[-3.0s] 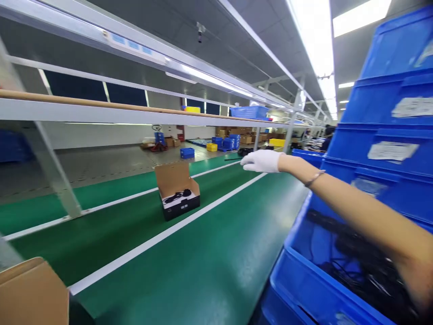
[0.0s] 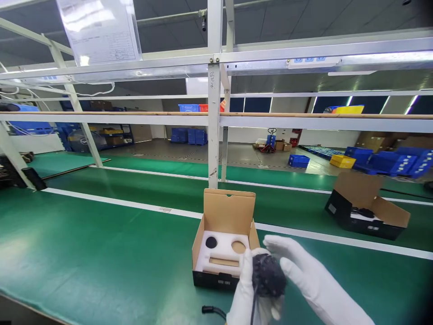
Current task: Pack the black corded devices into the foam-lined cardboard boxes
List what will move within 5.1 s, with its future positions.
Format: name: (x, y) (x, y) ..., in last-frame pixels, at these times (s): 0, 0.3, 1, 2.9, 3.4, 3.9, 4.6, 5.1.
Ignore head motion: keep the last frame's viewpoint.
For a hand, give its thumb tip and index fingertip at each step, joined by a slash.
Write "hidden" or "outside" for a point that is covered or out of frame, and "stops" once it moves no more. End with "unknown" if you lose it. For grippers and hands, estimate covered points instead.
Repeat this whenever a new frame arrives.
black round corded device: (268, 275) (270, 283) (253, 294) (254, 227) (229, 243) (227, 248) (230, 227) (237, 239)
left hand: (246, 247)/(272, 258) (248, 253)/(279, 263) (232, 253)/(259, 266) unknown
right hand: (276, 254)/(265, 243) (271, 258)/(256, 260) (278, 264)/(261, 258) (250, 241)/(250, 211) (242, 251)/(239, 242) (228, 218)/(230, 213) (225, 214)/(222, 214) unknown

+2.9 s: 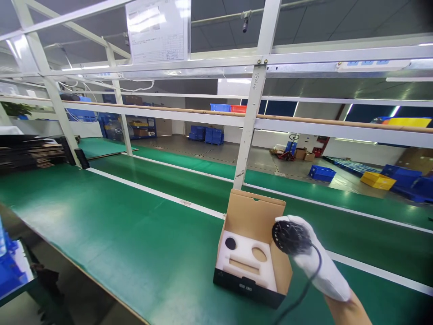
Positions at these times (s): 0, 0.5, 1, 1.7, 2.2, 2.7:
black round corded device: (291, 237) (256, 248) (263, 253) (256, 232) (259, 245) (244, 240)
right hand: (287, 251)/(285, 219) (264, 258)/(261, 248) (255, 222)/(255, 217) (252, 217)/(246, 217) unknown

